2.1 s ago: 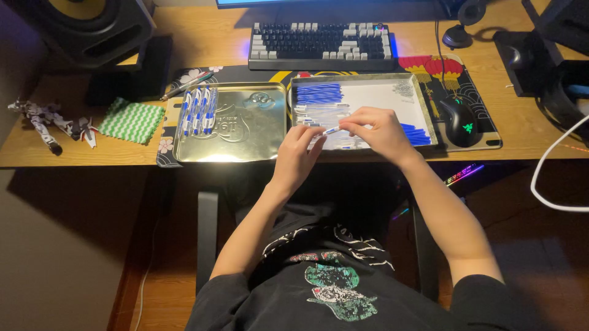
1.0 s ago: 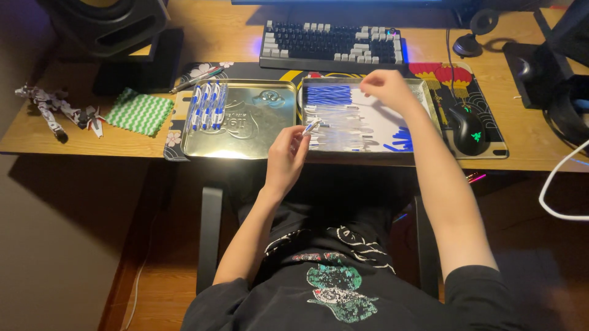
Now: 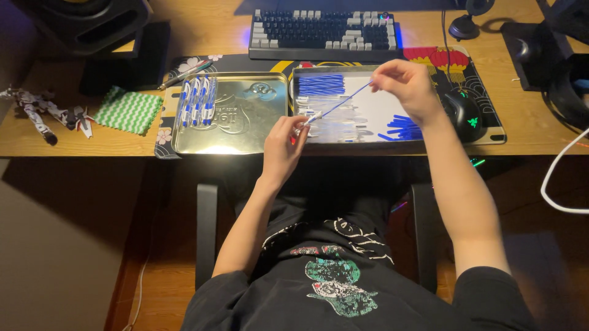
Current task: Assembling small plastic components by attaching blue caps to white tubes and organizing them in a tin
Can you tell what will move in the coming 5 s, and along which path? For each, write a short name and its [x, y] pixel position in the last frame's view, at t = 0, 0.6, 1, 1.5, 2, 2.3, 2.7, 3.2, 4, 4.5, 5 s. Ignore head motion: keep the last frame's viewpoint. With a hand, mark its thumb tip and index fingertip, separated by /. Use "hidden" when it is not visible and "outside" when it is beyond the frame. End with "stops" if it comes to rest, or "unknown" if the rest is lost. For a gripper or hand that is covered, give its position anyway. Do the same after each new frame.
clear and white pen barrel: [306, 123] [307, 122] [312, 123] [315, 126] [312, 125] [318, 127] [324, 130] [322, 130] [330, 131] [339, 143] [338, 146]
thin blue ink refill: [345, 100] [350, 96] [331, 112] hidden hidden hidden hidden hidden hidden hidden hidden
blue plastic cap: hidden hidden hidden hidden [399, 113] [393, 107] [355, 116] [350, 117] [351, 124] hidden hidden
left hand: [307, 128]/[307, 120] [308, 129]/[307, 121] [313, 130]/[314, 121] [317, 131]/[318, 124] [314, 131]/[315, 123] [320, 132]/[321, 125] [326, 136]/[327, 128] [324, 135]/[326, 127] [324, 137]/[328, 131] [335, 143]/[342, 140] [334, 149]/[335, 145]
right hand: [373, 80]/[372, 78] [379, 75]/[379, 74] [365, 106]/[358, 90] [395, 116]/[395, 116] [400, 114]/[404, 113] [390, 103]/[388, 88] [360, 108]/[363, 97] [356, 111]/[362, 104] [351, 118]/[351, 110] [345, 149]/[349, 91] [388, 138]/[384, 93]

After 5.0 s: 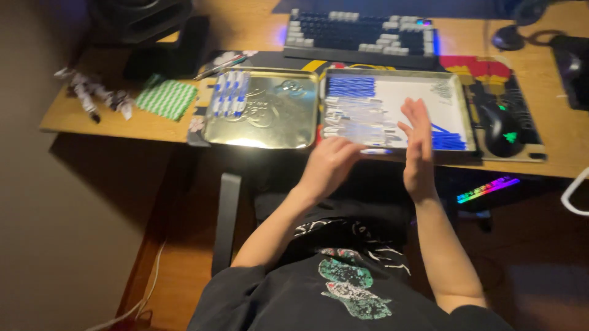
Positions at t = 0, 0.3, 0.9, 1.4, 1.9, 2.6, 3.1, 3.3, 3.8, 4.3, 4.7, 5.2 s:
clear and white pen barrel: [366, 150] [369, 155] [373, 151] [325, 119] [275, 89] [262, 92] [252, 95] stops
clear and white pen barrel: hidden hidden hidden hidden hidden hidden hidden hidden [338, 93] [360, 112] [367, 114] [368, 115]
small metal spring: hidden hidden hidden hidden hidden hidden hidden hidden hidden [406, 113] [380, 112] [378, 113]
left hand: [362, 153]/[364, 148] [372, 156]/[372, 149] [371, 156]/[370, 151] [323, 124]/[321, 121] [269, 94]/[266, 98] [267, 83]/[265, 87] [340, 100]/[339, 102] [339, 104]/[340, 100] [339, 84]/[337, 57] [375, 118]/[379, 102] [375, 120]/[386, 101] [372, 120]/[383, 99]
right hand: [421, 146]/[420, 101] [383, 158]/[389, 107] [435, 153]/[441, 98] [431, 154]/[443, 111] [450, 147]/[475, 120] [438, 147]/[449, 125] [460, 141]/[459, 130] [464, 113]/[462, 114] [449, 103]/[448, 109] [407, 112]/[410, 104] [382, 114]/[382, 107] [383, 114]/[380, 113]

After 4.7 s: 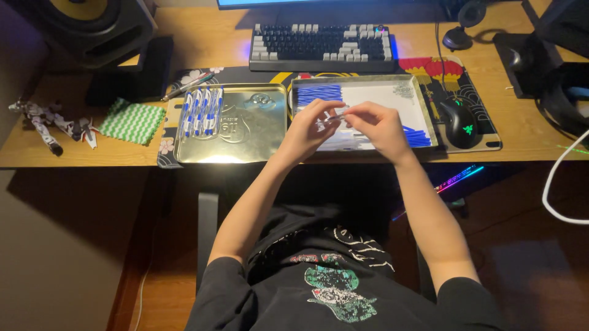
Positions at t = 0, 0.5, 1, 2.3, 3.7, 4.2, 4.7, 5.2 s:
clear and white pen barrel: [329, 120] [330, 120] [327, 124] [293, 117] [311, 126] [313, 125] [315, 125] [306, 123]
thin blue ink refill: hidden hidden hidden [367, 86] [351, 102] [343, 109] [334, 116] hidden
left hand: [338, 124]/[345, 105] [335, 124]/[342, 103] [331, 129]/[330, 102] [298, 120]/[296, 101] [322, 125]/[329, 114] [324, 124]/[329, 113] [327, 125]/[325, 102] [318, 122]/[313, 101]
right hand: [344, 117]/[343, 111] [344, 118]/[342, 117] [347, 112]/[341, 114] [378, 74]/[377, 72] [380, 80]/[378, 82] [365, 89]/[365, 89] [356, 102]/[361, 93] [397, 124]/[396, 130]

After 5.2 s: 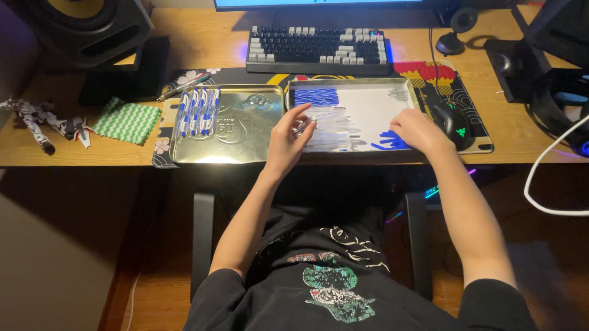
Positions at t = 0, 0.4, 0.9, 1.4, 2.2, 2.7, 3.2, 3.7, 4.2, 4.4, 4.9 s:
clear and white pen barrel: [304, 125] [304, 126] [306, 130] [317, 129] [318, 131] [322, 131] [335, 126] [318, 136] [325, 159] [327, 162] [353, 164]
blue plastic cap: hidden hidden [381, 108] [349, 115] [340, 121] [335, 127] [368, 116] hidden hidden hidden hidden
left hand: [315, 124]/[311, 103] [315, 126]/[312, 105] [320, 127]/[320, 111] [331, 130]/[333, 116] [329, 133]/[323, 104] [331, 134]/[325, 104] [315, 137]/[314, 130] [296, 135]/[297, 130] [311, 160]/[311, 154] [313, 162]/[313, 155] [336, 180]/[335, 173]
right hand: [392, 127]/[391, 133] [395, 129]/[393, 132] [384, 113]/[381, 96] [354, 109]/[358, 99] [344, 119]/[346, 109] [336, 128]/[339, 120] [370, 118]/[373, 110] [353, 140]/[354, 132] [368, 160]/[357, 157] [368, 164]/[357, 161] [355, 155]/[336, 164]

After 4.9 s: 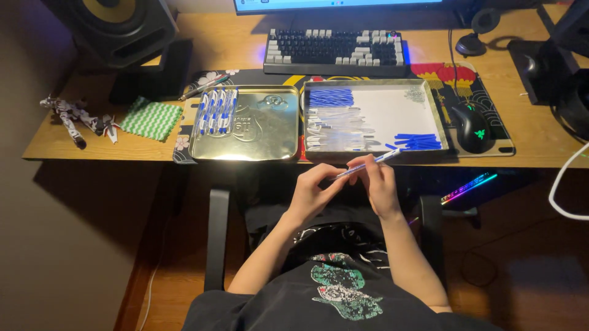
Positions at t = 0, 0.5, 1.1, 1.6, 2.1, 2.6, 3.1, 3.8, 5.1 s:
clear and white pen barrel: [365, 165] [370, 157] [323, 186] [334, 175] [353, 170] [352, 166] [340, 169] [258, 105] hidden
left hand: [348, 179]/[347, 173] [343, 179]/[346, 176] [305, 163]/[320, 149] [323, 168]/[323, 164] [288, 149]/[300, 147] [348, 180]/[342, 164] [336, 173]/[334, 162] [260, 122]/[257, 111] [262, 104]/[260, 100]
right hand: [368, 155]/[349, 165] [374, 158]/[351, 162] [330, 190]/[323, 190] [352, 183]/[342, 169] [357, 168]/[347, 170] [359, 160]/[346, 162] [352, 166]/[339, 164] [367, 159]/[359, 151] [366, 162]/[357, 158]

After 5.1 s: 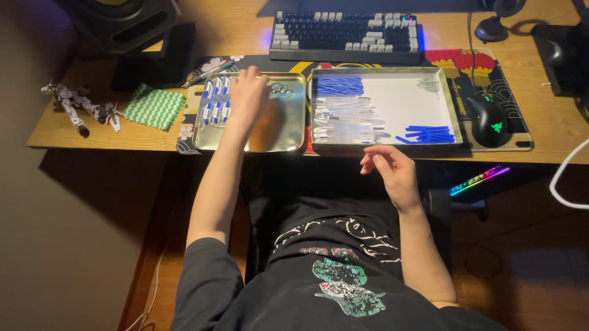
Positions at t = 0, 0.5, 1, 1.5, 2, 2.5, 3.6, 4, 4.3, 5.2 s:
clear and white pen barrel: hidden hidden hidden [314, 81] [300, 135] [328, 140] [344, 170] [347, 169] [346, 164] [342, 163]
small metal spring: hidden hidden hidden hidden hidden hidden hidden [392, 126] [373, 148] hidden
left hand: [267, 90]/[265, 86] [348, 109]/[345, 106] [356, 104]/[354, 98] [310, 86]/[317, 74] [311, 148]/[300, 129] [326, 152]/[326, 134] [350, 175]/[353, 169] [351, 174]/[349, 166] [347, 169]/[345, 163] [345, 167]/[341, 160]
right hand: [375, 155]/[365, 150] [377, 155]/[366, 150] [381, 153]/[371, 147] [439, 98]/[442, 95] [435, 101]/[438, 101] [438, 100]/[439, 104] [421, 100]/[426, 103] [391, 130]/[393, 116] [378, 154]/[373, 145] [363, 158]/[358, 153]

